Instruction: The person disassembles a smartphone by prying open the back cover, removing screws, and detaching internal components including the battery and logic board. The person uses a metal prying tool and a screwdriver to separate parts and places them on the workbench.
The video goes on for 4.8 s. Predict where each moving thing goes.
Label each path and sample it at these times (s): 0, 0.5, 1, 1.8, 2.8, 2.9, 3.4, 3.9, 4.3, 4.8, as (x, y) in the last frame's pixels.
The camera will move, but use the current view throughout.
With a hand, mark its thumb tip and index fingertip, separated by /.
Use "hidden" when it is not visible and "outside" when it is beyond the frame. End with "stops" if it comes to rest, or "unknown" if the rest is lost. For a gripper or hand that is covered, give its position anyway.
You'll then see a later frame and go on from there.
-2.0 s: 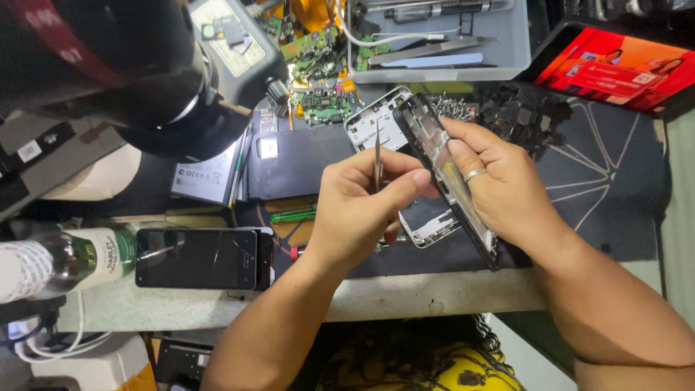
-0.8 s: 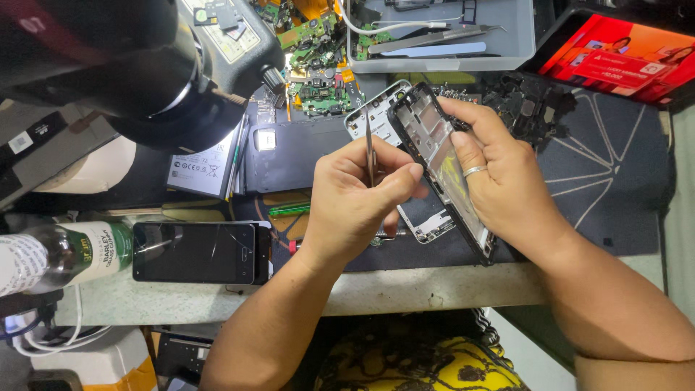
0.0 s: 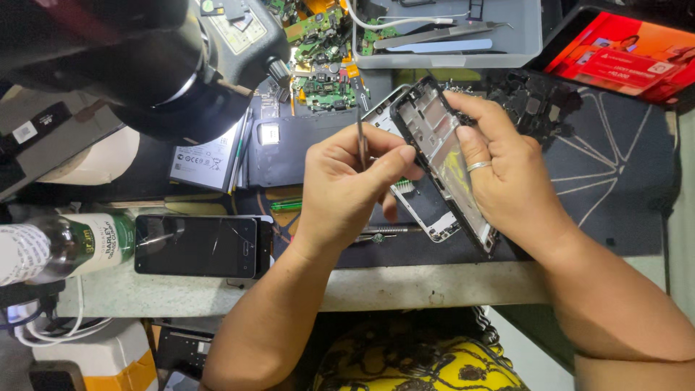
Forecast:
black phone display chassis: (445, 166) (446, 165) (445, 167) (455, 142) (461, 125) (456, 127) (469, 139) (465, 128) (474, 131) (467, 124)
metal tweezers: (362, 147) (364, 143) (364, 145) (375, 154) (379, 167) (379, 172) (387, 163) (386, 159) (390, 159) (387, 150)
left hand: (407, 152)/(405, 154) (406, 152)/(404, 154) (406, 154)/(405, 159) (430, 163)/(413, 139) (420, 169)/(427, 146) (417, 153)/(431, 129) (415, 145)/(440, 135) (423, 153)/(438, 136) stops
right hand: (458, 131)/(449, 97) (461, 135)/(452, 100) (458, 130)/(450, 95) (496, 113)/(496, 96) (522, 161)/(555, 122) (516, 135)/(542, 79) (515, 124)/(499, 95) (517, 124)/(508, 89) (525, 127)/(518, 90) (515, 121)/(506, 87)

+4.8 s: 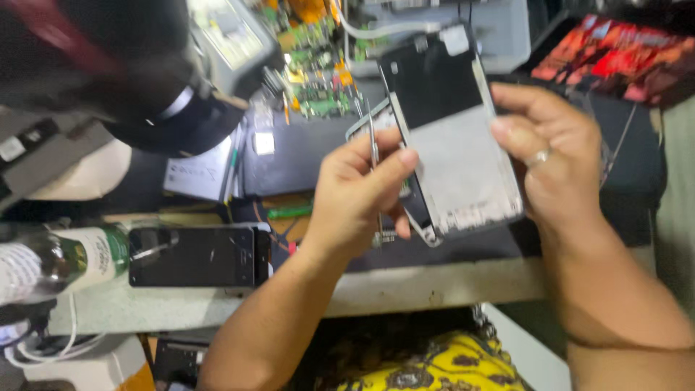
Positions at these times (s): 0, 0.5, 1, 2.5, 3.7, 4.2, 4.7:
black phone display chassis: (451, 130) (438, 119) (430, 108) (519, 77) (534, 85) (536, 88) (524, 87)
metal tweezers: (375, 157) (371, 158) (367, 157) hidden (451, 269) stops
white phone rear frame: (400, 168) (400, 168) (400, 168) (400, 168) (409, 176) (430, 170) (445, 172)
left hand: (411, 156)/(426, 145) (403, 154)/(412, 131) (414, 168)/(407, 153) (466, 290)/(458, 279) (364, 141)/(346, 138) (348, 128)/(347, 129) (354, 131)/(358, 124)
right hand: (496, 126)/(486, 94) (483, 124)/(478, 103) (425, 207)/(481, 83) (592, 82)/(491, 61) (615, 89)/(517, 73) (561, 121)/(503, 66) (567, 125)/(485, 68)

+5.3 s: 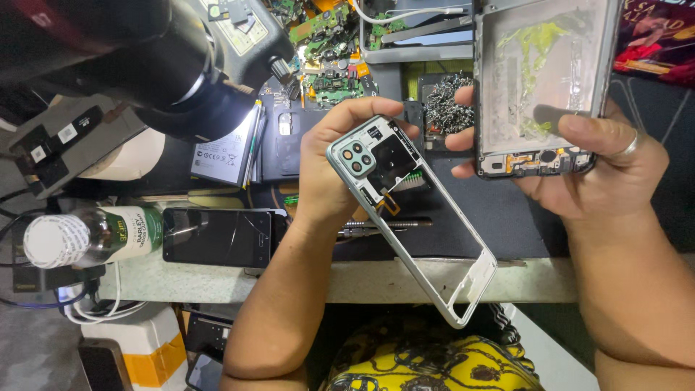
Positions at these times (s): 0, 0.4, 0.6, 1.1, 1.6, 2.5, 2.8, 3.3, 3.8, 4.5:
black phone display chassis: (541, 71) (556, 72) (558, 70) (562, 63) (563, 75) (436, 73) (432, 75) (430, 75) (449, 72) (436, 83)
white phone rear frame: (410, 217) (376, 250) (417, 240) stops
green charging board with flex cable: (375, 92) (375, 92) (375, 92) (375, 92) (384, 129) (457, 121) (459, 122) (450, 121) (469, 111) (453, 120)
left hand: (391, 139)/(392, 108) (391, 157)/(412, 144) (415, 211)/(451, 194) (441, 197)/(439, 184) (390, 177)/(377, 175) (442, 184)/(434, 165) (433, 183)/(432, 165) (434, 182)/(431, 164) (420, 165)/(374, 103) (420, 171)/(380, 104)
right hand: (581, 127)/(498, 64) (617, 100)/(513, 53) (648, 79)/(520, 37) (666, 67)/(541, 60) (651, 78)/(545, 63) (527, 95)/(448, 96) (523, 102)/(436, 93) (460, 173)/(439, 99) (471, 160)/(454, 78) (462, 173)/(446, 86)

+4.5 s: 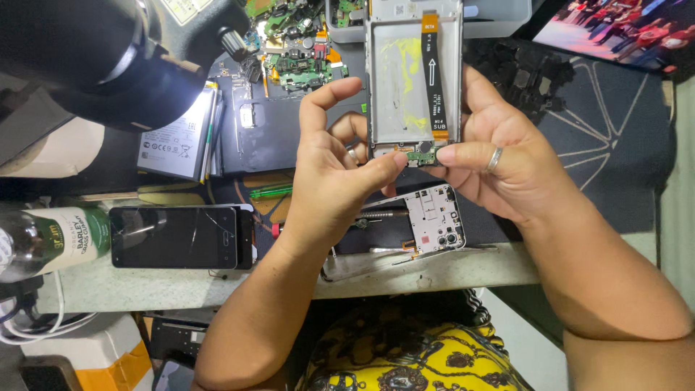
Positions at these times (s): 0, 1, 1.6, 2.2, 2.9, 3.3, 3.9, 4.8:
black phone display chassis: (415, 60) (422, 62) (429, 68) (430, 72) (471, 30) (482, 32) (474, 35) (532, 63)
green charging board with flex cable: (437, 101) (439, 107) (450, 112) (456, 104) (460, 96) (462, 101) (458, 100) (490, 130)
left hand: (399, 158)/(353, 84) (405, 160)/(359, 86) (408, 158)/(366, 76) (386, 131)/(376, 73) (407, 157)/(360, 80) (414, 163)/(364, 80) (401, 155)/(364, 93) (422, 179)/(379, 97)
right hand: (444, 159)/(425, 63) (438, 162)/(436, 58) (453, 163)/(458, 43) (464, 142)/(452, 37) (443, 145)/(438, 102) (442, 151)/(437, 108) (436, 159)/(432, 98) (445, 173)/(457, 81)

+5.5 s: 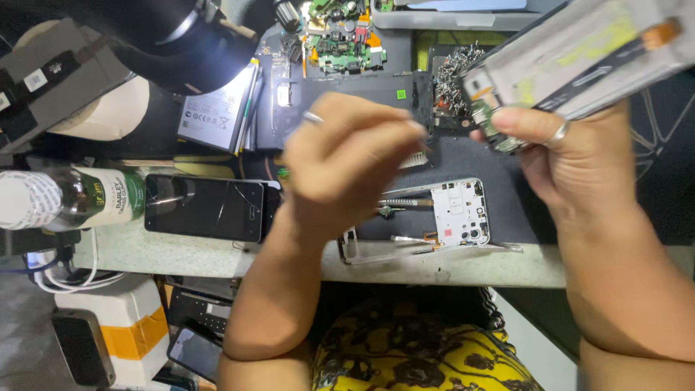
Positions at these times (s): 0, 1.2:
black phone display chassis: (592, 60) (506, 78)
green charging board with flex cable: (570, 89) (474, 141)
left hand: (417, 138)/(411, 124) (389, 136)/(372, 127)
right hand: (503, 116)/(532, 50) (430, 191)/(430, 157)

